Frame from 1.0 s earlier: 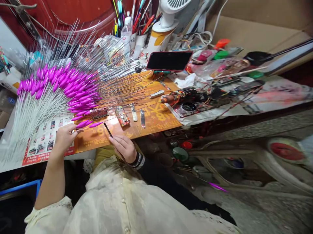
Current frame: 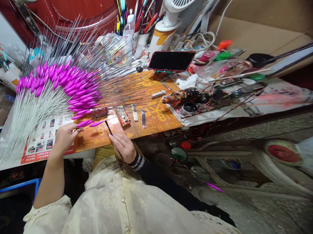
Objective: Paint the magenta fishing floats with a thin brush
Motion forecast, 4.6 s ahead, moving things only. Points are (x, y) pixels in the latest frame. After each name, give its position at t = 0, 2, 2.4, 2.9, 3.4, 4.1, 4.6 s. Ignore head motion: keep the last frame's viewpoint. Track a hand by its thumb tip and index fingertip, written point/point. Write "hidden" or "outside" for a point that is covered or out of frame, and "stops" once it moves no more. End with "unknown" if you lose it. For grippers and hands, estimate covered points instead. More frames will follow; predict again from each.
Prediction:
thin black paintbrush: (111, 133) (124, 159) (120, 152) (122, 151) (126, 151) (139, 147) (140, 147)
small bunch of magenta fishing floats: (89, 124) outside outside outside hidden hidden hidden
magenta fishing float: hidden hidden hidden hidden hidden (68, 50) (101, 94)
left hand: (81, 128)/(81, 131) outside outside (55, 98)/(53, 94) (49, 94)/(50, 93) (52, 71)/(55, 70) (80, 103)/(81, 101)
right hand: (115, 143)/(110, 135) (118, 152)/(112, 150) (118, 150)/(112, 146) (120, 148)/(114, 143) (123, 148)/(116, 142) (137, 147)/(131, 140) (141, 150)/(136, 142)

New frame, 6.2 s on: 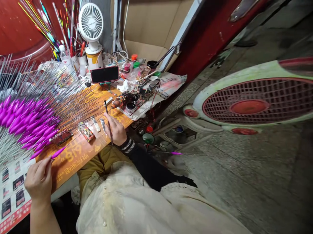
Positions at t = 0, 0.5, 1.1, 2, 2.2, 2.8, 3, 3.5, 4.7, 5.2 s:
thin black paintbrush: (109, 122) (109, 122) (111, 131) (80, 160) (80, 160) (81, 159) (81, 160) (85, 165) (110, 123) (110, 122)
magenta fishing float: (58, 153) (58, 153) (62, 153) (63, 156) (62, 156) (63, 156) (63, 155) (47, 147) (45, 159) (46, 158)
left hand: (51, 162)/(52, 156) (50, 163)/(51, 158) (53, 163)/(55, 159) (55, 164)/(57, 162) (55, 164)/(57, 162) (55, 164)/(57, 161) (55, 163)/(58, 162) (38, 150)/(40, 147) (42, 166)/(43, 165) (44, 163)/(44, 162)
right hand: (106, 125)/(105, 112) (106, 125)/(105, 112) (109, 134)/(105, 124) (88, 168)/(77, 165) (88, 168)/(77, 165) (87, 167)/(77, 164) (88, 168)/(79, 164) (92, 170)/(82, 168) (107, 126)/(105, 113) (108, 125)/(106, 112)

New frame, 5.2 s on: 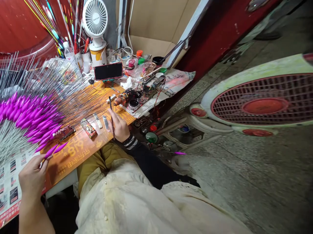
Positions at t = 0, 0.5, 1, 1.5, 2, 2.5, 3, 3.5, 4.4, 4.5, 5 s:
thin black paintbrush: (112, 118) (115, 129) (82, 155) (82, 155) (83, 154) (85, 159) (85, 159) (92, 158) (111, 119) (111, 119) (115, 123)
magenta fishing float: (50, 151) (56, 150) (59, 151) (59, 152) (59, 151) (48, 149) (48, 141) (46, 145) (44, 153) (45, 151) (51, 149)
magenta fishing float: (60, 148) (64, 147) (67, 149) (66, 149) (67, 149) (52, 149) (51, 142) (49, 147) (45, 157) (46, 156) (52, 153)
left hand: (48, 156)/(48, 155) (53, 155)/(54, 156) (54, 157)/(56, 157) (54, 157)/(56, 158) (54, 157)/(56, 157) (43, 157)/(46, 156) (41, 147)/(41, 146) (40, 147)/(41, 145) (40, 160)/(41, 160) (41, 160)/(42, 158) (48, 157)/(48, 160)
right hand: (110, 121)/(109, 108) (112, 131)/(109, 120) (90, 163)/(80, 159) (89, 161)/(79, 159) (88, 162)/(79, 157) (92, 164)/(81, 162) (91, 164)/(81, 162) (98, 164)/(89, 160) (109, 121)/(106, 109) (109, 121)/(107, 108) (114, 125)/(111, 115)

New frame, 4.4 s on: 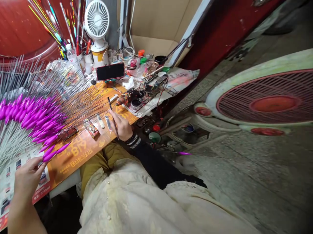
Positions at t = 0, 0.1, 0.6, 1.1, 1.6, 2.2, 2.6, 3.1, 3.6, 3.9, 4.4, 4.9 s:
thin black paintbrush: (113, 119) (113, 119) (118, 123) (86, 155) (85, 155) (86, 154) (87, 158) (89, 159) (116, 140) (117, 122) (113, 118) (114, 117)
magenta fishing float: (48, 153) (49, 151) (55, 148) (60, 149) (60, 150) (61, 150) (49, 151) (47, 151) (45, 151) (43, 153) (45, 150) (50, 151)
magenta fishing float: (49, 157) (50, 155) (56, 152) (61, 153) (60, 154) (61, 153) (50, 153) (48, 154) (46, 155) (45, 156) (47, 153) (52, 153)
magenta fishing float: (62, 149) (63, 148) (67, 147) (69, 149) (69, 150) (70, 149) (55, 149) (51, 154) (47, 158) (44, 159) (46, 156) (51, 156)
left hand: (45, 160)/(46, 159) (45, 159)/(46, 158) (52, 156)/(52, 159) (55, 159)/(57, 159) (55, 159)/(57, 159) (56, 158)/(58, 159) (40, 162)/(47, 163) (39, 154)/(40, 154) (43, 160)/(42, 163) (41, 160)/(41, 164) (44, 159)/(45, 161) unknown
right hand: (111, 121)/(108, 109) (111, 121)/(109, 108) (117, 125)/(113, 115) (93, 163)/(83, 159) (93, 162)/(82, 159) (92, 161)/(83, 157) (94, 164)/(86, 160) (95, 165)/(84, 161) (116, 143)/(109, 138) (115, 122)/(110, 114) (112, 119)/(109, 107) (113, 120)/(110, 108)

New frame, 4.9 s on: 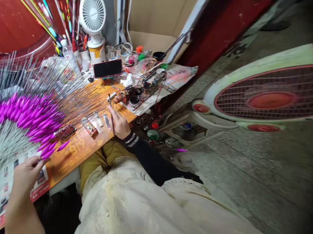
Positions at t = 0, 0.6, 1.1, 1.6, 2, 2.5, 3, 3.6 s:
thin black paintbrush: (112, 115) (84, 155) (83, 154) (83, 154) (83, 154) (83, 154) (86, 156) (98, 172)
magenta fishing float: (47, 150) (53, 150) (54, 151) (57, 149) (57, 149) (56, 149) (56, 149) outside
magenta fishing float: (49, 153) (55, 153) (55, 153) (58, 152) (57, 152) (57, 152) (57, 151) outside
magenta fishing float: (48, 156) (54, 156) (55, 156) (57, 155) (57, 155) (57, 154) (57, 153) outside
magenta fishing float: (64, 147) (67, 149) (67, 149) (67, 149) (67, 148) (67, 148) (66, 148) outside
right hand: (111, 118)/(108, 106) (91, 162)/(80, 159) (90, 161)/(80, 158) (90, 161)/(80, 157) (90, 161)/(80, 158) (90, 160)/(80, 157) (91, 162)/(82, 158) (94, 167)/(86, 171)

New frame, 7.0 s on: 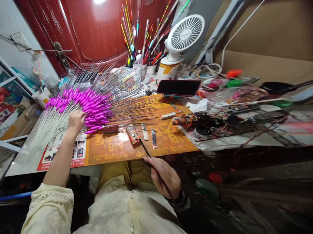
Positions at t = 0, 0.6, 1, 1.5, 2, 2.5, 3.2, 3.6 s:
thin black paintbrush: (155, 168) (159, 167) (175, 157) (170, 137) (167, 132) (166, 131) (166, 129) (161, 134)
magenta fishing float: hidden (109, 94) (110, 127) (102, 138) (103, 137) (105, 137) (106, 138) (107, 139)
left hand: (85, 115)/(86, 115) (93, 110)/(96, 107) (91, 136)/(93, 133) (85, 142)/(87, 141) (86, 141)/(88, 140) (90, 142)/(92, 140) (91, 144)/(94, 141) (100, 142)/(102, 141)
right hand: (152, 168)/(148, 159) (157, 168)/(154, 158) (172, 163)/(172, 152) (167, 137)/(164, 125) (163, 135)/(164, 122) (163, 133)/(166, 119) (161, 132)/(166, 118) (147, 141)/(164, 126)

